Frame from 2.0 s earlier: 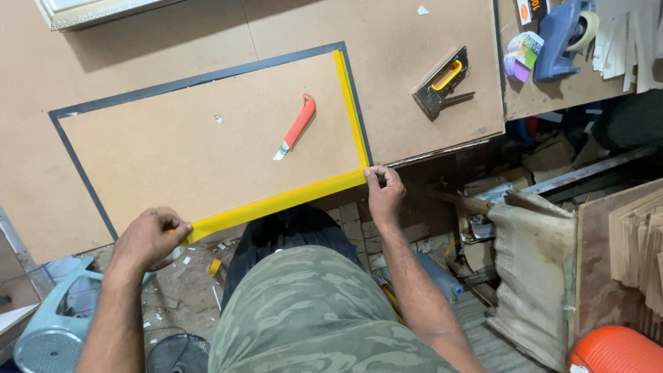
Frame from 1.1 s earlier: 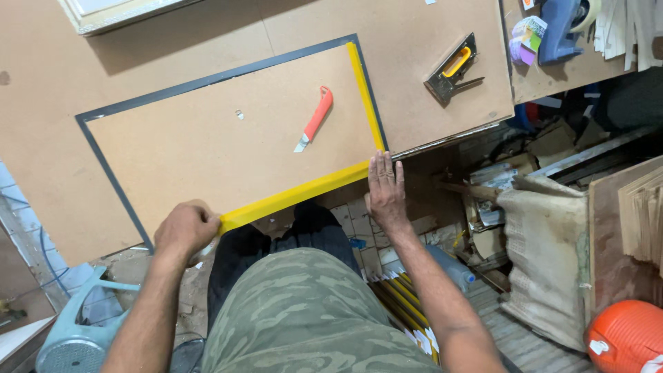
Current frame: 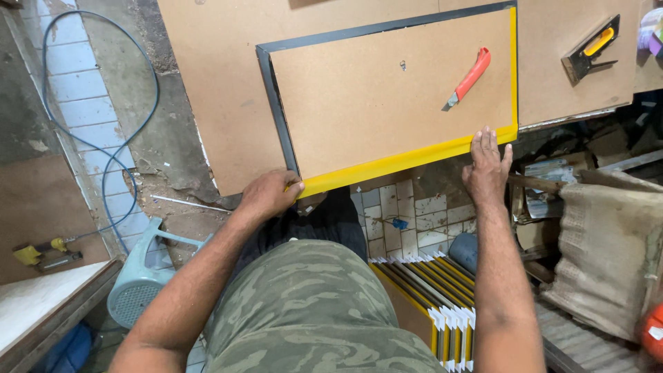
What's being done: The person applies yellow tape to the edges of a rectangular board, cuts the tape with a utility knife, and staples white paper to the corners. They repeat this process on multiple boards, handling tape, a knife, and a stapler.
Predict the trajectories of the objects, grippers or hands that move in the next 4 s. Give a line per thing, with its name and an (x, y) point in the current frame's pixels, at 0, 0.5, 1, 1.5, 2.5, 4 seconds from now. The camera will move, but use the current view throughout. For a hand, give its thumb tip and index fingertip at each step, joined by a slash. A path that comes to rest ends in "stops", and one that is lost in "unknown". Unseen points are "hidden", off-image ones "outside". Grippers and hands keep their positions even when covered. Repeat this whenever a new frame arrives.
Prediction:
roll of yellow tape: (289, 191) (288, 189) (291, 192) (290, 191) (291, 191) (303, 162)
red utility knife: (469, 79) (469, 79) (469, 79) (469, 79) (314, 199) (341, 104)
left hand: (302, 186)/(298, 184) (299, 187)/(294, 189) (302, 182)/(293, 195) (303, 184)/(292, 187) (297, 182)/(294, 180) (333, 182)/(319, 157)
right hand: (467, 162)/(476, 122) (459, 164)/(476, 123) (330, 204)/(338, 169) (492, 82)/(505, 62) (312, 215)/(307, 193) (444, 149)/(436, 135)

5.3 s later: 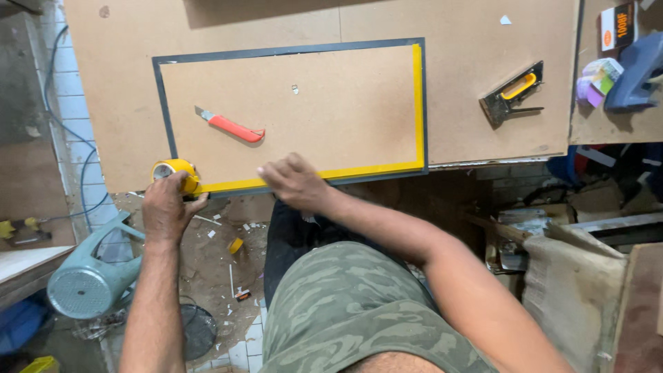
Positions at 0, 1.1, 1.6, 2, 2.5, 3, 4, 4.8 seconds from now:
roll of yellow tape: (176, 176) (175, 205) (143, 194) (179, 211) (177, 200) (179, 202) (175, 204) (166, 209)
red utility knife: (230, 126) (230, 126) (230, 126) (230, 126) (230, 126) (230, 126) (229, 114) (228, 180)
left hand: (209, 194)/(186, 169) (182, 199)/(169, 187) (154, 189)/(128, 172) (182, 197)/(180, 198) (178, 185)/(183, 196) (176, 187)/(186, 192) (172, 187)/(182, 194) (161, 191)/(171, 194)
right hand: (272, 188)/(258, 167) (190, 198)/(183, 178) (168, 176)/(173, 173) (141, 66)/(150, 61) (114, 61)/(124, 56) (117, 58)/(127, 53) (203, 149)/(197, 103) (203, 196)/(198, 184)

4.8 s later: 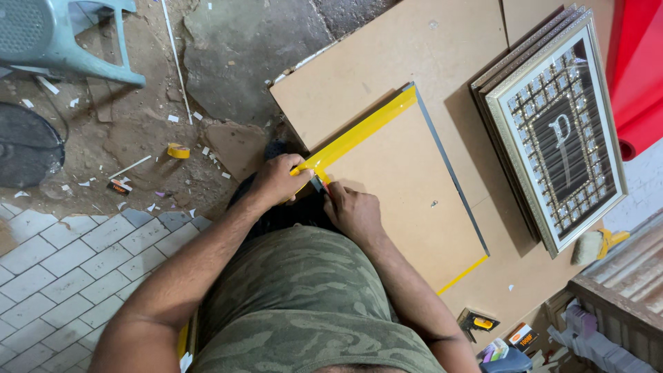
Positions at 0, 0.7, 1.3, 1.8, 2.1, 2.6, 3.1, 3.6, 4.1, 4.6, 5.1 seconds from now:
roll of yellow tape: (296, 174) (267, 159) (290, 158) (286, 157) (294, 158) (415, 218) (432, 207) (431, 145) (432, 146) (434, 147) (454, 148)
red utility knife: (325, 188) (380, 185) (394, 206) stops
left hand: (317, 167)/(310, 169) (291, 161)/(274, 142) (319, 163)/(304, 148) (314, 158)/(296, 140) (315, 162)/(300, 142) (420, 231)/(421, 217) (435, 226)/(435, 207) (434, 156)/(428, 140) (433, 155)/(429, 142) (434, 156)/(431, 145) (454, 162)/(460, 152)
right hand: (325, 198)/(332, 188) (372, 191)/(375, 179) (379, 119)/(373, 107) (320, 165)/(319, 139) (320, 181)/(326, 156) (425, 229)/(432, 220) (486, 282)/(482, 284) (499, 265)/(495, 269) (497, 264)/(492, 268) (424, 216)/(464, 206) (467, 236)/(504, 252)

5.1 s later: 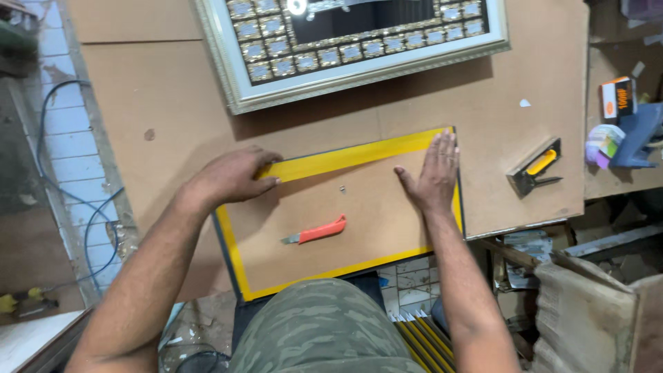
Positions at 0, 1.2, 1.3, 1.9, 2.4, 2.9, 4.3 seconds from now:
roll of yellow tape: (265, 172) (199, 184) (200, 182) (196, 182) (191, 183) (193, 183) (152, 168)
red utility knife: (317, 232) (317, 232) (317, 232) (317, 232) (231, 213) (217, 211) (278, 233)
left hand: (278, 181)/(278, 159) (206, 192)/(206, 180) (207, 192)/(205, 181) (209, 193)/(198, 182) (204, 190)/(200, 179) (203, 191)/(201, 178) (244, 185)/(237, 180)
right hand: (392, 166)/(439, 128) (385, 161)/(432, 129) (376, 157)/(427, 131) (243, 262)/(249, 200) (219, 222)/(225, 208) (203, 218)/(213, 209) (410, 156)/(409, 146)

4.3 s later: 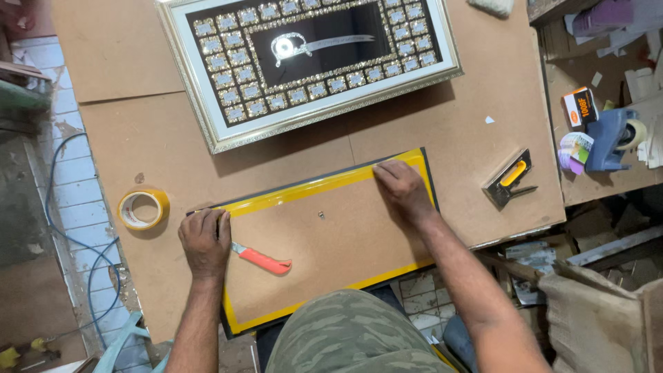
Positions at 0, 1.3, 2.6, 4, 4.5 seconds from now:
rectangular picture frame with brown backing board: (323, 240) (335, 235) (310, 233) (358, 221) (346, 211)
white paper corner piece: hidden hidden (594, 155) (490, 140) (501, 141)
left hand: (227, 216)/(220, 212) (214, 208)/(208, 204) (380, 272)/(385, 239) (538, 169)/(535, 136) (518, 153)/(522, 138)
right hand: (378, 177)/(377, 169) (422, 148)/(438, 156) (583, 175)/(587, 159) (507, 149)/(515, 140) (490, 147)/(498, 135)

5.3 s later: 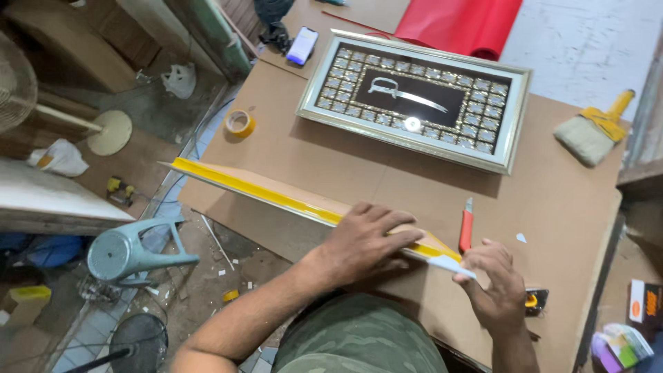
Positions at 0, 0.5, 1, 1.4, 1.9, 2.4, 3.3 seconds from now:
rectangular picture frame with brown backing board: (316, 212) (314, 234) (318, 234) (318, 234) (318, 234) (302, 238) (299, 233)
metal staple gun with yellow handle: (535, 304) (535, 304) (535, 304) (535, 304) (535, 304) (535, 304) (440, 296)
white paper corner piece: (452, 266) (415, 275) (416, 268) (414, 267) (415, 268) (422, 266) (428, 269)
left hand: (402, 260)/(415, 233) (329, 276)/(342, 257) (208, 206)/(139, 209) (37, 292)/outside outside (416, 284)/(426, 255) (423, 282)/(424, 266)
right hand: (453, 271)/(462, 267) (422, 281)/(420, 274) (427, 276)/(419, 269) (421, 274)/(418, 269) (421, 275)/(418, 272) (430, 279)/(424, 268) (436, 300)/(449, 301)

